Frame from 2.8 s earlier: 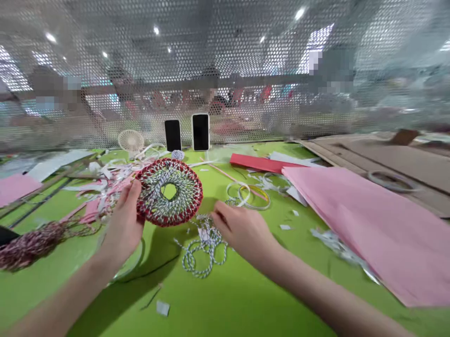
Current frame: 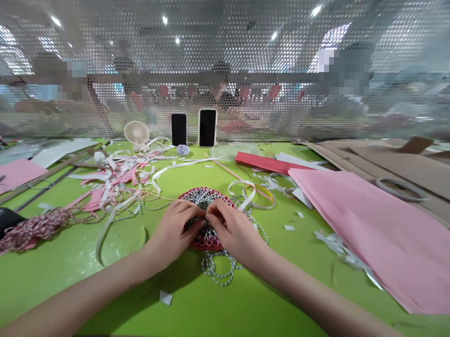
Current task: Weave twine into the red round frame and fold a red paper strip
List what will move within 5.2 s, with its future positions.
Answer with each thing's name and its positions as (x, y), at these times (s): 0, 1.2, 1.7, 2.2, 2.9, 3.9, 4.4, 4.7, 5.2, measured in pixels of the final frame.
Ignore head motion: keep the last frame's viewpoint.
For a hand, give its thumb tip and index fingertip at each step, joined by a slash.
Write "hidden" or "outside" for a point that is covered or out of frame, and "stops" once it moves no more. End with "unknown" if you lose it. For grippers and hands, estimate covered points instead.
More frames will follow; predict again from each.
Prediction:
blue-handled scissors: hidden hidden hidden hidden (247, 183) (264, 239) (256, 237) (252, 235) (263, 228)
blue-and-white twine: (219, 264) (220, 261) (218, 260) (221, 258) (228, 261) (227, 260) (227, 260) (226, 260) (228, 247)
right hand: (210, 214)/(209, 221) (219, 210)/(207, 209) (219, 202)/(210, 203) (220, 205)/(212, 201) (234, 200)/(229, 198) (274, 262)/(278, 260) (259, 259)/(270, 259) (259, 254)/(267, 256) (259, 236)/(269, 246)

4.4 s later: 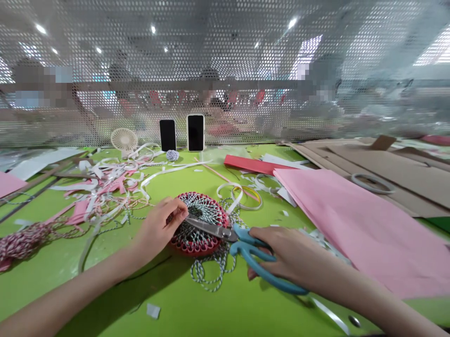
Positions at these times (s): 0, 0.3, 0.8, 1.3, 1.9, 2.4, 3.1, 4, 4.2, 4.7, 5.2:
red round frame woven with twine: (198, 224) (198, 224) (198, 224) (198, 224) (198, 224) (192, 224) (189, 187) (194, 206) (193, 206) (187, 213) (184, 215)
blue-handled scissors: (243, 241) (239, 239) (249, 231) (255, 222) (147, 232) (87, 238) stops
left hand: (186, 212)/(186, 218) (184, 211)/(186, 217) (168, 194)/(168, 205) (138, 242)/(142, 231) unknown
right hand: (248, 263)/(257, 262) (247, 257)/(255, 259) (247, 239)/(257, 249) (238, 233)/(247, 243) (159, 269)/(142, 238) (207, 211)/(206, 212) (213, 192)/(217, 164) (213, 197)/(206, 172) (213, 199)/(205, 172) (208, 207)/(195, 177) (207, 210)/(190, 182)

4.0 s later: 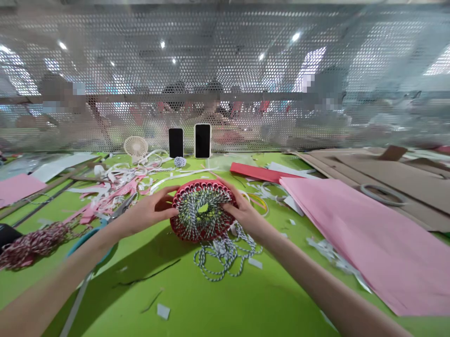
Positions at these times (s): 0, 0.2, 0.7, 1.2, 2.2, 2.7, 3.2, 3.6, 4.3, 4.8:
red round frame woven with twine: (203, 210) (203, 210) (198, 216) (194, 218) (196, 217) (193, 215) (191, 220) (189, 222) stops
left hand: (180, 208)/(185, 186) (178, 208)/(184, 188) (177, 220)/(183, 186) (175, 222)/(182, 186) (178, 211)/(176, 184) (174, 208)/(170, 182) (173, 212)/(175, 186) (173, 215)/(176, 189) (166, 212)/(173, 190) (165, 212)/(174, 193)
right hand: (221, 202)/(215, 177) (221, 204)/(214, 178) (217, 211)/(205, 182) (216, 214)/(200, 187) (213, 213)/(205, 181) (210, 208)/(207, 181) (209, 213)/(205, 186) (208, 214)/(206, 188) (207, 213)/(207, 187) (209, 213)/(210, 188)

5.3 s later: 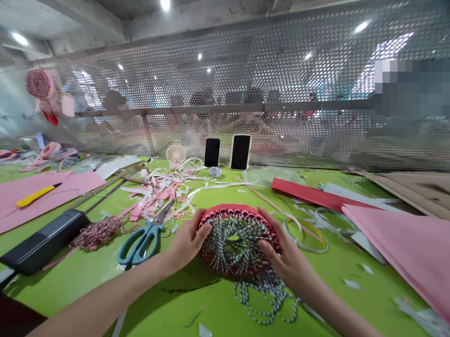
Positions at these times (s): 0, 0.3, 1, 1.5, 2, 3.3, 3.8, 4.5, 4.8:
red round frame woven with twine: (236, 241) (237, 245) (238, 242) (239, 237) (243, 242) (244, 241) (241, 245) (238, 228) (246, 255)
left hand: (211, 222)/(213, 218) (213, 229)/(217, 211) (215, 226)/(222, 208) (217, 222)/(217, 200) (218, 231)/(223, 209) (221, 226)/(219, 227) (216, 218)/(219, 225) (218, 219)/(209, 195) (230, 234)/(226, 204)
right hand: (257, 236)/(255, 207) (258, 237)/(253, 209) (258, 237)/(250, 210) (265, 231)/(257, 202) (259, 237)/(254, 205) (269, 224)/(256, 202) (264, 226)/(250, 205) (276, 219)/(262, 200) (264, 227)/(256, 204)

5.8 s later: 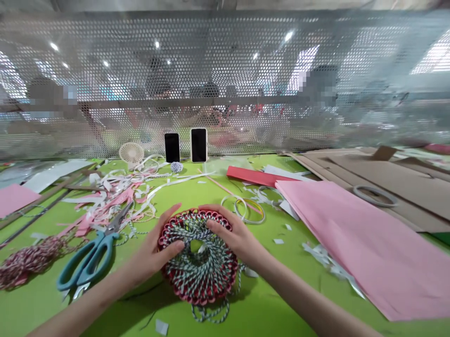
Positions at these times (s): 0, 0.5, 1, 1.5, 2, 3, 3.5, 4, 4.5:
red round frame woven with twine: (198, 254) (192, 250) (194, 250) (193, 237) (188, 247) (189, 253) stops
left hand: (184, 238)/(182, 205) (178, 238)/(183, 207) (181, 236)/(179, 202) (179, 227)/(173, 200) (170, 216)/(176, 206) (169, 218)/(179, 210) (172, 218)/(176, 211) (171, 219)/(177, 211) (178, 229)/(180, 206)
right hand: (205, 221)/(197, 210) (205, 221)/(198, 200) (208, 215)/(200, 205) (208, 215)/(202, 199) (201, 222)/(195, 207) (202, 224)/(195, 208) (200, 225)/(192, 209) (200, 225)/(192, 208) (203, 225)/(195, 204)

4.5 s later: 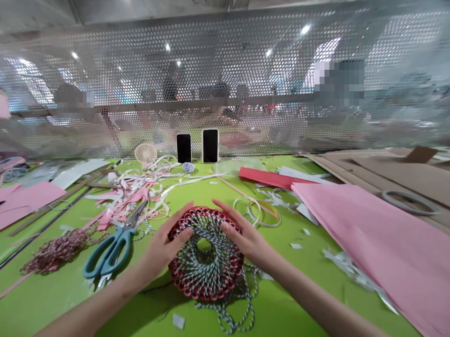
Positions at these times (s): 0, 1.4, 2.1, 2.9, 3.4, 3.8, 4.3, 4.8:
red round frame woven with twine: (205, 252) (207, 259) (209, 261) (209, 241) (212, 245) (220, 253) (220, 256) (218, 250)
left hand: (194, 226)/(196, 204) (188, 227)/(197, 214) (198, 228)/(198, 206) (194, 233)/(202, 209) (191, 246)/(203, 225) (197, 268)/(215, 250) (195, 270)/(215, 256) (191, 263)/(207, 245)
right hand: (219, 223)/(210, 202) (215, 232)/(205, 212) (215, 231)/(205, 212) (220, 227)/(212, 203) (236, 213)/(221, 206) (230, 226)/(233, 234) (239, 213)/(236, 228) (235, 230)/(226, 231)

